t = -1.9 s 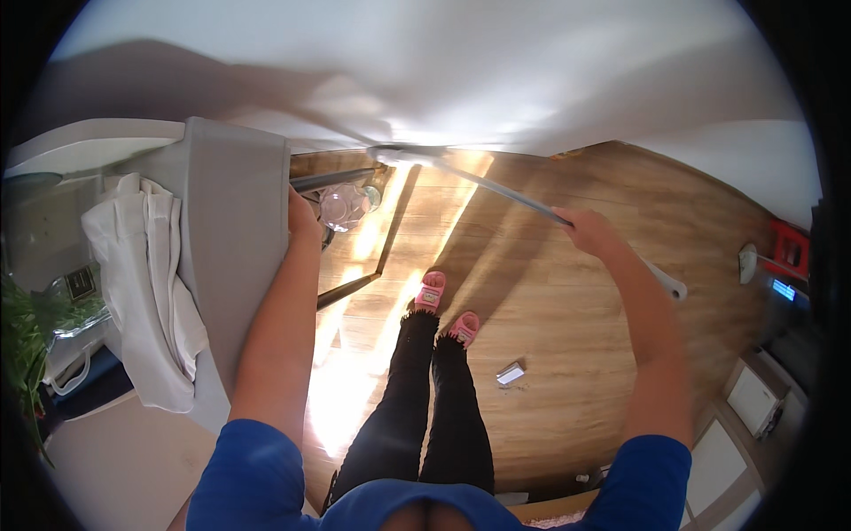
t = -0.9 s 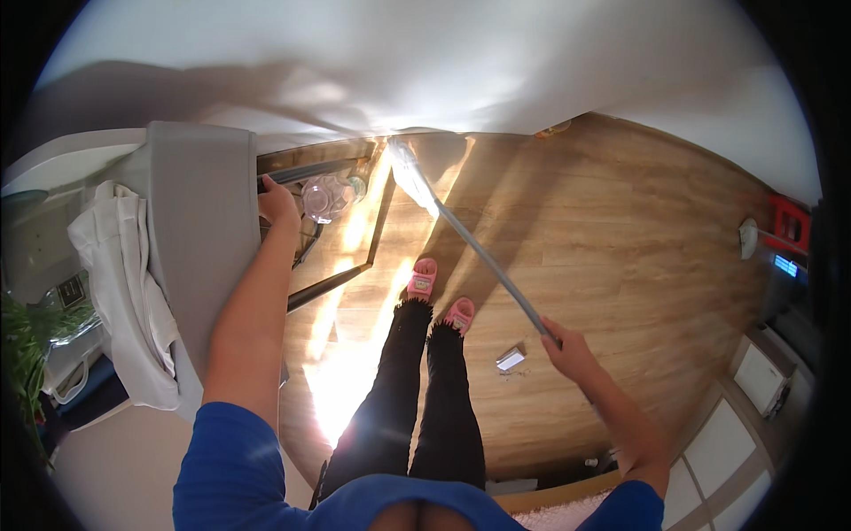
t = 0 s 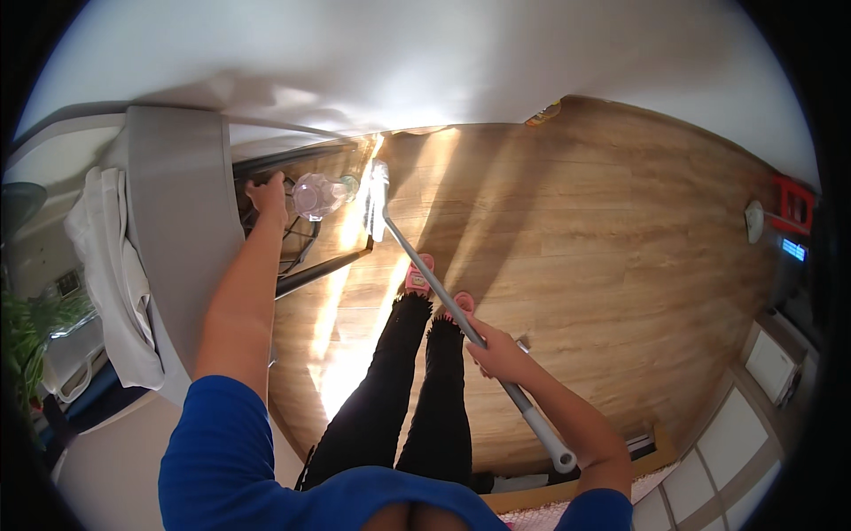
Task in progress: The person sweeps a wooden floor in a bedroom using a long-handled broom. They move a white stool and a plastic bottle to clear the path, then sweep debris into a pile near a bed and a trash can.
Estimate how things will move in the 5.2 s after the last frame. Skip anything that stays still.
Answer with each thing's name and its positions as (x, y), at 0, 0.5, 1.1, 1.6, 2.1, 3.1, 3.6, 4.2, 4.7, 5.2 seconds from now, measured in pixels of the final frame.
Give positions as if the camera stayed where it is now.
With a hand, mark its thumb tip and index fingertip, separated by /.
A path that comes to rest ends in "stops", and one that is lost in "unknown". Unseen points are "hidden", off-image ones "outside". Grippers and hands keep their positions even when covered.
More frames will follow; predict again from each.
long-handled gray broom: (436, 285) (507, 274) (475, 274) (403, 275) (469, 275) (460, 268) (421, 281) (531, 284) (474, 275) (558, 289)
clear pinkish plastic bottle: (319, 195) (319, 192) (308, 178) (300, 182) (305, 182) (294, 167) (298, 175) stops
left hand: (274, 178)/(248, 183) (332, 205)/(286, 185) (320, 180)/(283, 167) (306, 181)/(278, 166) (301, 178)/(273, 170) (290, 165)/(279, 171) (402, 378)/(396, 355) (397, 403)/(392, 386) stops
right hand: (466, 345)/(462, 318) (534, 352)/(540, 328) (509, 347)/(510, 325) (435, 313)/(431, 295) (508, 343)/(508, 321) (487, 320)/(490, 300) (448, 328)/(442, 301) (533, 341)/(538, 317) (496, 321)/(493, 295) (560, 339)/(565, 315)

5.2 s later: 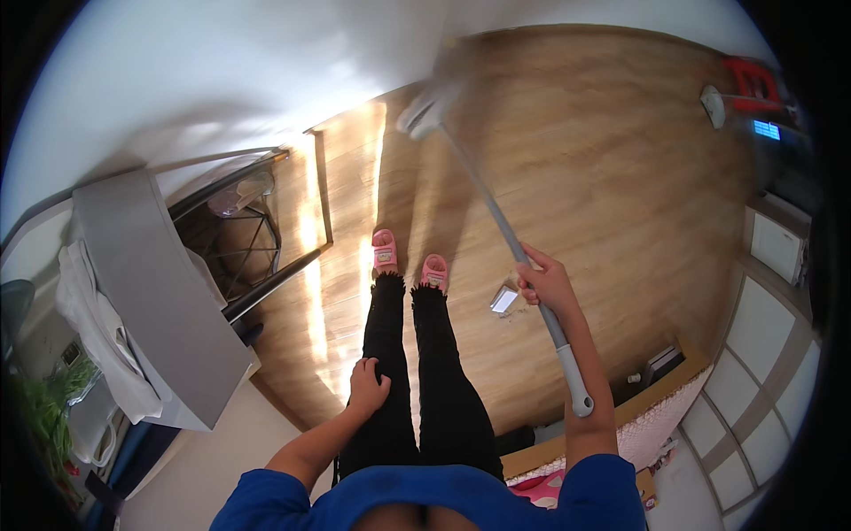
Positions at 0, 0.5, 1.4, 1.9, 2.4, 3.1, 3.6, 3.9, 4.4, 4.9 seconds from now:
long-handled gray broom: (499, 219) (494, 242) (545, 242) (449, 246) (517, 326) (516, 428) (524, 399) (609, 325) (566, 363) (630, 300)
small flat white box: (504, 299) (504, 299) (504, 299) (504, 299) (504, 299) (504, 299) (504, 299) (550, 270) (591, 226) (591, 226)
left hand: (383, 375)/(376, 360) (379, 373)/(372, 358) (353, 360)/(350, 346) (358, 373)/(348, 337) (362, 371)/(353, 341) (481, 474)/(463, 479) (539, 403)/(534, 401) (649, 324)/(642, 322) (613, 362)/(595, 356) (682, 302)/(672, 295)
right hand: (516, 268)/(518, 244) (509, 291)/(509, 266) (543, 277)/(548, 259) (462, 289)/(464, 268) (522, 368)/(521, 346) (493, 462)/(491, 456) (502, 369)/(502, 367) (596, 281)/(591, 279) (554, 329)/(548, 326) (628, 259)/(621, 254)

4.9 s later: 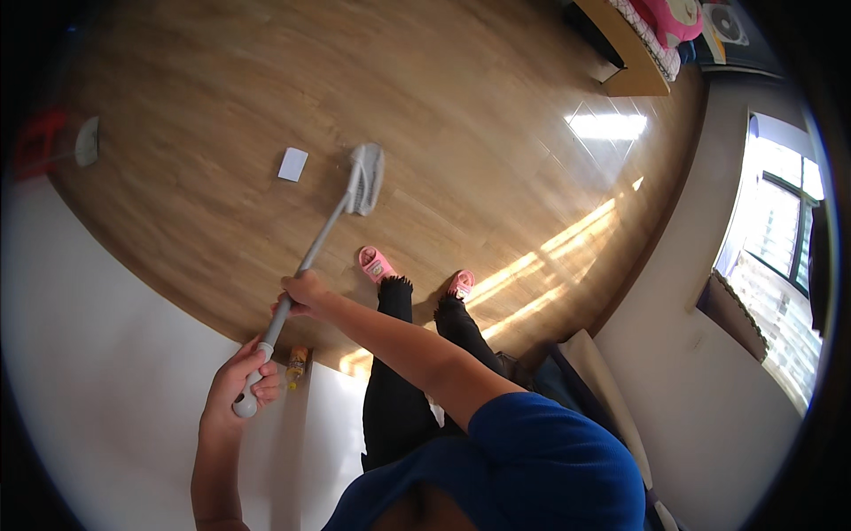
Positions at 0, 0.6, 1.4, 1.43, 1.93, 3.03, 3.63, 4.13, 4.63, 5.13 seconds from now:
long-handled gray broom: (311, 255) (509, 199) (496, 133) (497, 129) (552, 140) (595, 74) (627, 89) (621, 84) (539, 14) (557, 18)
left hand: (267, 355)/(272, 340) (391, 348)/(392, 335) (546, 247)/(551, 253) (556, 246)/(559, 253) (507, 261)/(508, 261) (478, 156)/(478, 157) (524, 165)/(523, 164) (545, 160)/(545, 161) (552, 131)/(552, 131) (485, 66)/(483, 66)
right hand: (288, 284)/(292, 287) (506, 226)/(504, 232) (518, 167)/(508, 155) (522, 161)/(510, 148) (550, 155)/(546, 149) (591, 83)/(593, 83) (632, 102)/(630, 101) (626, 94)/(622, 96) (554, 18)/(545, 24) (572, 33)/(571, 33)

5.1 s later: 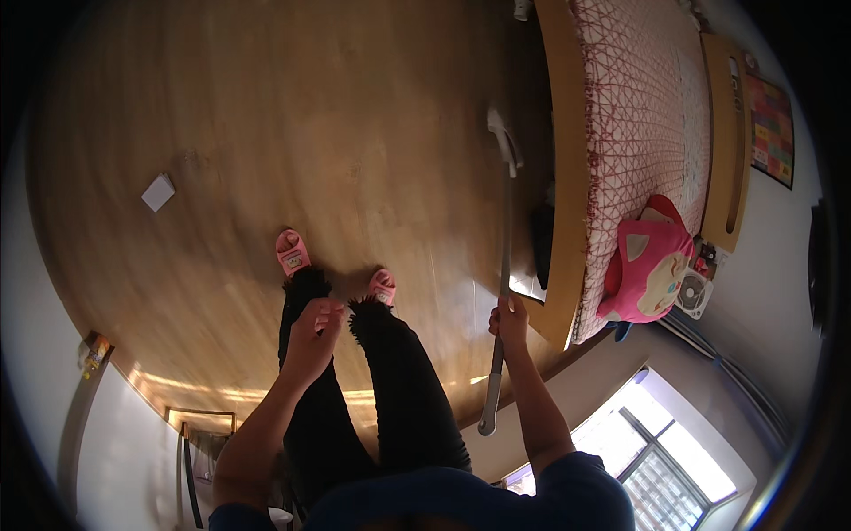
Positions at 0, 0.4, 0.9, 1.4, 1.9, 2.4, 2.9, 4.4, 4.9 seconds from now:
long-handled gray broom: (505, 265) (526, 228) (523, 254) (446, 178) (530, 153) (466, 146) (387, 197) (554, 92) (553, 86)
left hand: (337, 315)/(339, 308) (302, 210)/(305, 204) (343, 195)/(346, 192) (295, 197)/(299, 194) (312, 264)/(314, 245) (319, 241)/(317, 225) (311, 235)/(307, 222) (257, 186)/(260, 184) (269, 193)/(274, 189)
right hand: (500, 296)/(501, 290) (520, 256)/(527, 251) (531, 302)/(535, 294) (443, 194)/(453, 176) (528, 157)/(528, 163) (490, 175)/(493, 175) (401, 211)/(413, 213) (549, 91)/(548, 93) (547, 86)/(545, 88)

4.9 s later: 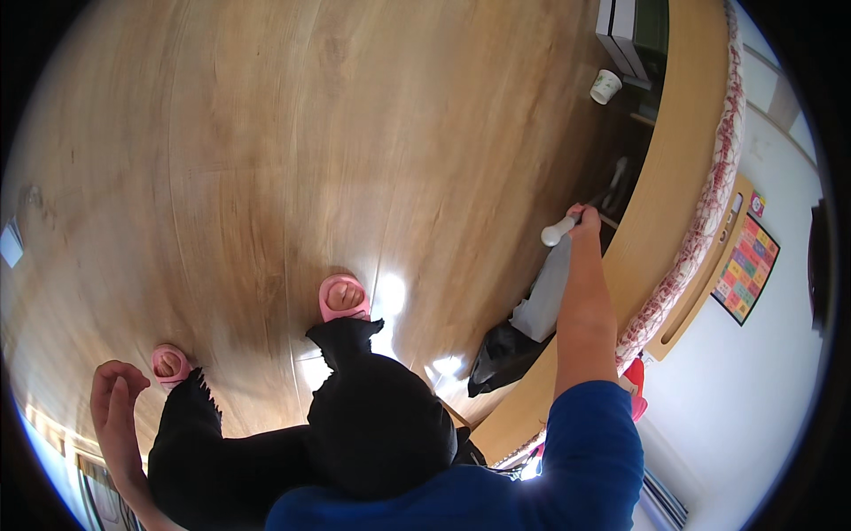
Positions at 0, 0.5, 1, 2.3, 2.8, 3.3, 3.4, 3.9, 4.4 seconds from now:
long-handled gray broom: (590, 206) (590, 245) (590, 234) (574, 267) (594, 278) (613, 182) (610, 169) (597, 198) (608, 174)
white paper cup: (605, 86) (595, 76) (570, 104) (556, 222) stops
left hand: (122, 381)/(128, 371) (121, 373)/(128, 364) (114, 372)/(122, 363) (114, 347)/(121, 337) (105, 335)/(113, 328) (117, 359)/(122, 352) (113, 355)/(118, 347) (128, 340)/(132, 331) (116, 349)/(120, 341)
right hand: (582, 202)/(579, 202) (584, 283)/(585, 269) (582, 243)/(578, 248) (569, 287)/(566, 286) (592, 313)/(583, 321) (604, 189)/(603, 189) (605, 174)/(601, 176) (585, 213)/(581, 211) (604, 187)/(603, 184)

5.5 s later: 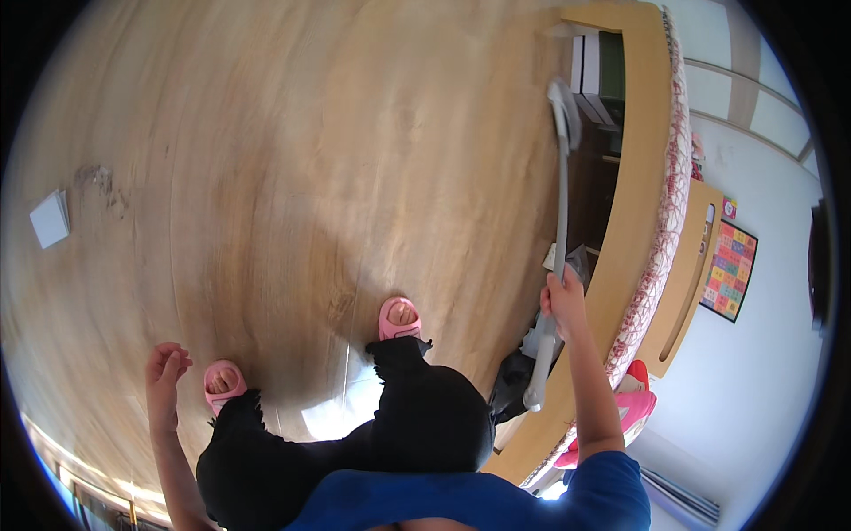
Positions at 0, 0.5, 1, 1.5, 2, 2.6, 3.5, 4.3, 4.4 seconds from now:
long-handled gray broom: (561, 232) (593, 122) (588, 138) (609, 260) (585, 301) (651, 390) (668, 399) (771, 338) (769, 354)
white paper cup: (551, 258) (551, 258) (551, 258) (551, 258) (551, 258) (582, 333) (659, 234) hidden hidden
left hand: (175, 354)/(179, 349) (177, 368)/(179, 361) (196, 382)/(197, 373) (171, 471)/(174, 458) outside unknown
right hand: (548, 278)/(549, 264) (596, 154)/(597, 144) (586, 171)/(590, 162) (617, 336)/(613, 317) (575, 320)/(574, 312) (648, 446)/(641, 425) (668, 443)/(655, 421) (746, 406)/(748, 404) (742, 419)/(745, 420)

